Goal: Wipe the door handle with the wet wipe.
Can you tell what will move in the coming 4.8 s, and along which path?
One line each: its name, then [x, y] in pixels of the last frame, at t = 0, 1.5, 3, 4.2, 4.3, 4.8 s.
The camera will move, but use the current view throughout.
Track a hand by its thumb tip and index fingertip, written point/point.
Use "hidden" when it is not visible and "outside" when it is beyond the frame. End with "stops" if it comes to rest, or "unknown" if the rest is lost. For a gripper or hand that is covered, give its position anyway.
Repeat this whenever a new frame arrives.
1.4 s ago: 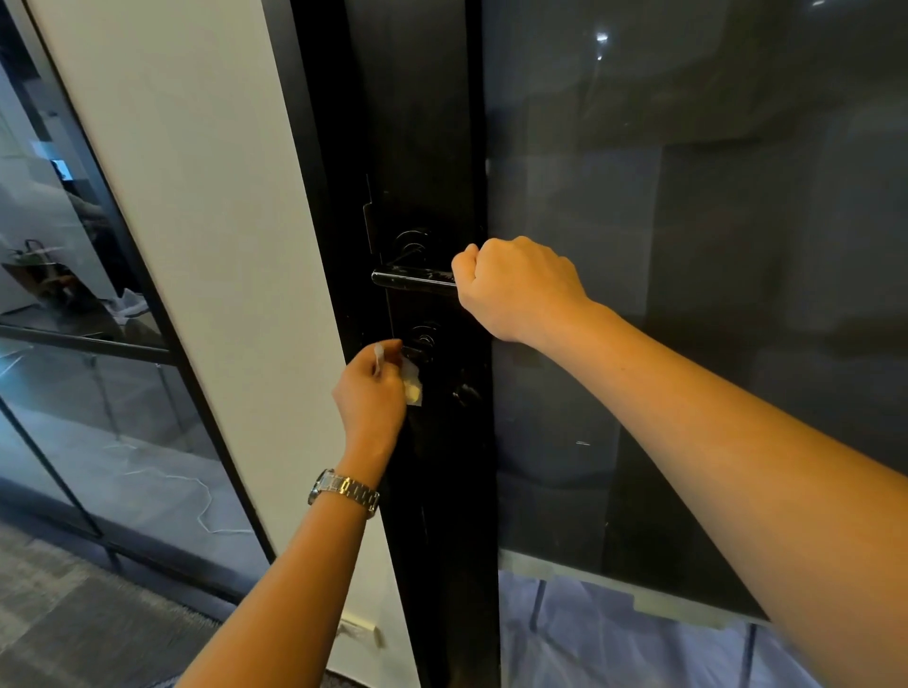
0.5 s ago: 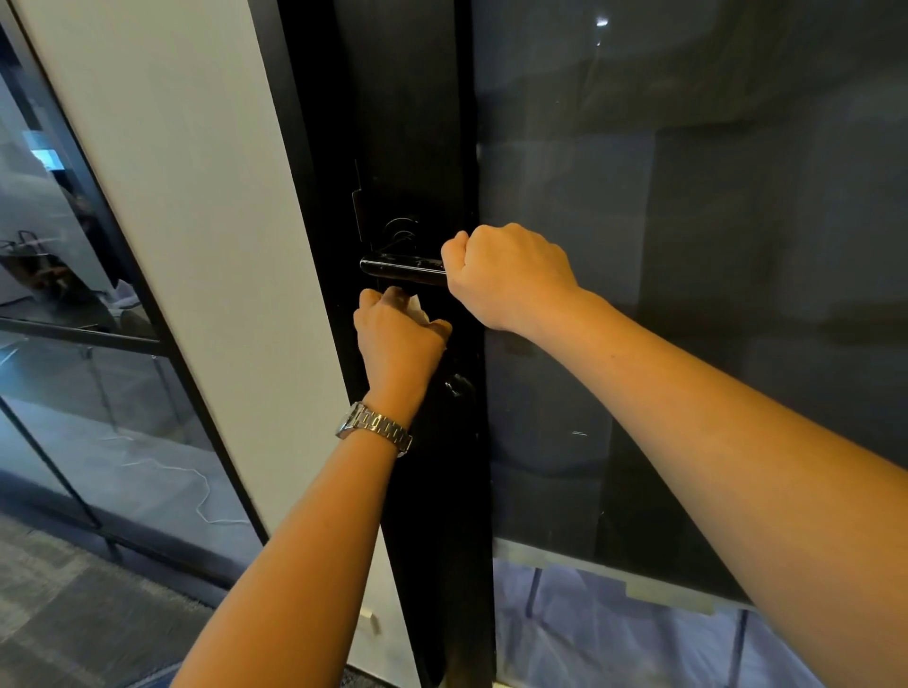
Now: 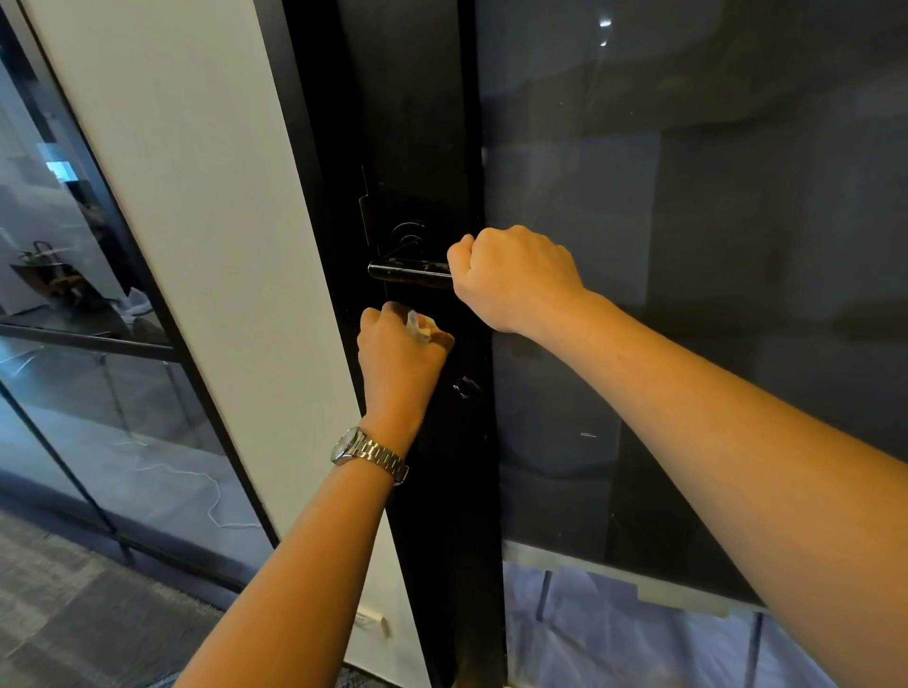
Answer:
white wet wipe: [417, 328] [433, 352] [422, 332] [420, 328] [434, 335] [409, 331]
left hand: [445, 327]/[407, 303] [417, 324]/[415, 328] [437, 331]/[425, 306] [407, 321]/[418, 312] [423, 322]/[435, 311] [448, 373]/[461, 371]

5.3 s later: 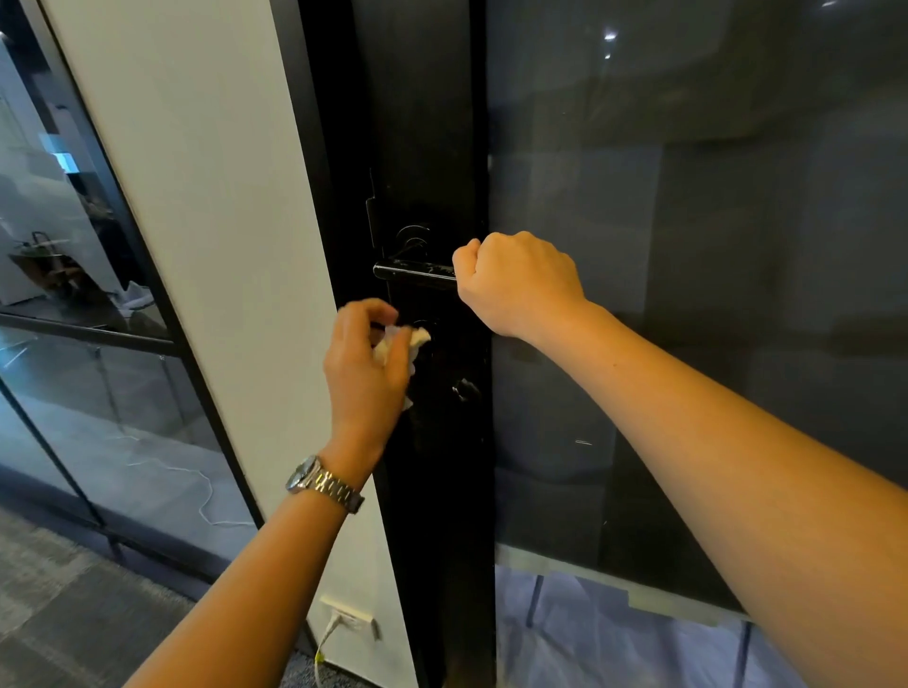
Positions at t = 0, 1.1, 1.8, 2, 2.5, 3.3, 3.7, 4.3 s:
white wet wipe: [407, 348] [416, 365] [429, 370] [442, 351] [436, 360] [462, 331] [418, 308] [468, 398]
left hand: [402, 325]/[392, 313] [398, 337]/[422, 341] [430, 355]/[427, 356] [433, 342]/[438, 348] [429, 355]/[429, 356] [447, 336]/[459, 307] [410, 315]/[408, 287] [452, 415]/[470, 388]

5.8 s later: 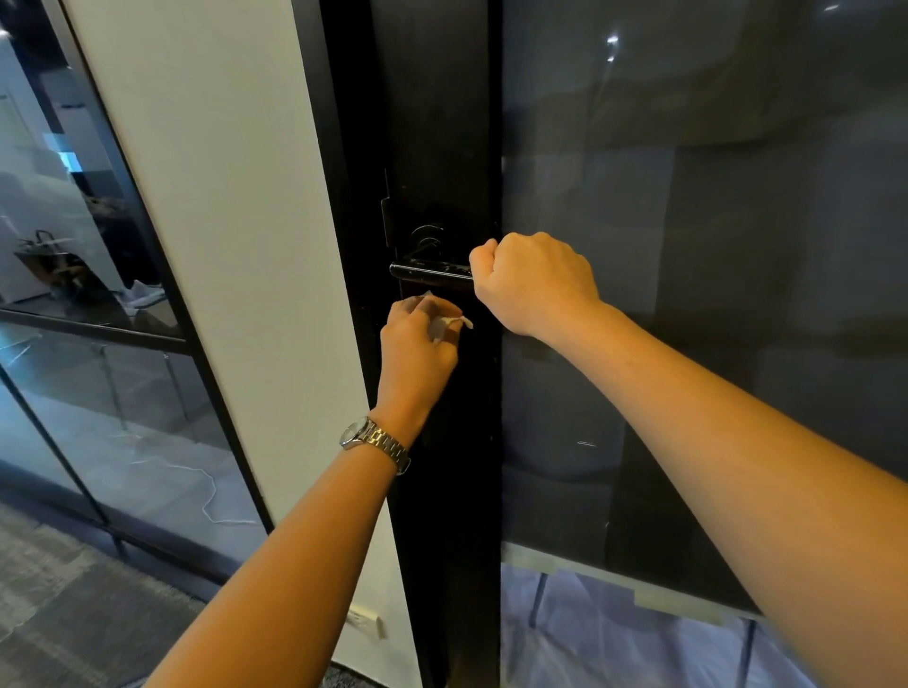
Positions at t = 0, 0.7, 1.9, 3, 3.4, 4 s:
white wet wipe: [444, 323] [439, 320] [428, 371] [463, 326] [409, 295] [458, 235]
left hand: [453, 318]/[454, 304] [427, 310]/[419, 300] [417, 350]/[419, 345] [450, 318]/[455, 302] [409, 280]/[395, 256] [440, 235]/[450, 228]

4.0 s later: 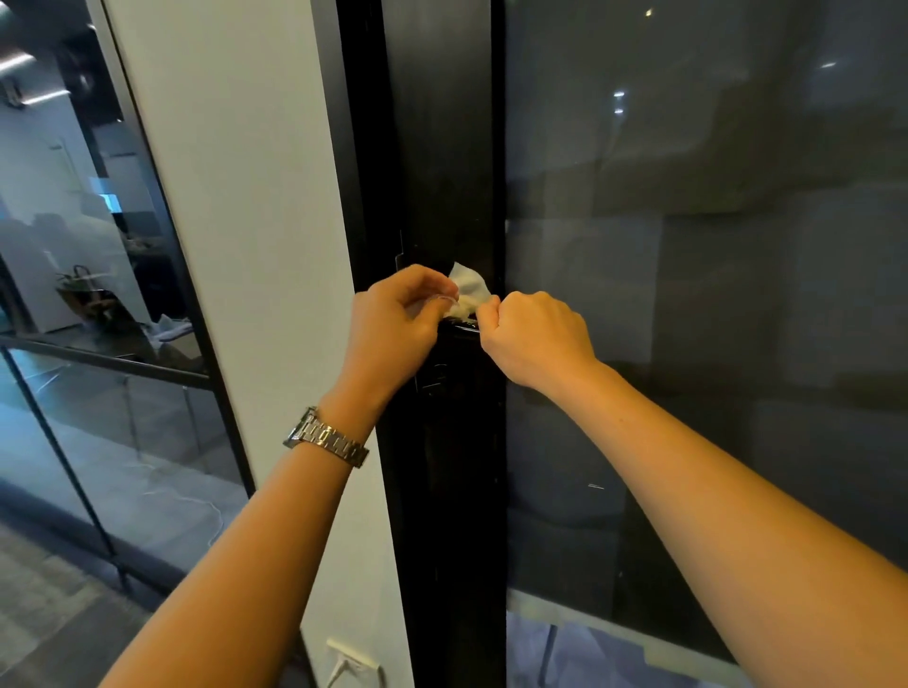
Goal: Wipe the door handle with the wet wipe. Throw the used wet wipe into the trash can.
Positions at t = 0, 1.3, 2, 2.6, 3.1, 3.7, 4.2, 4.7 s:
white wet wipe: [465, 291] [419, 288] [431, 283] [441, 280] [435, 266] [454, 349] [560, 438] [667, 595]
left hand: [449, 291]/[458, 285] [400, 273]/[406, 266] [461, 277]/[468, 272] [455, 268]/[457, 264] [449, 266]/[454, 270] [430, 341]/[435, 328] [564, 402]/[565, 395] [646, 517]/[652, 517]
right hand: [491, 289]/[506, 337] [502, 303]/[508, 333] [488, 298]/[504, 343] [489, 295]/[506, 344] [491, 296]/[509, 345] [492, 295]/[509, 343] [571, 413]/[574, 410] [698, 537]/[704, 549]

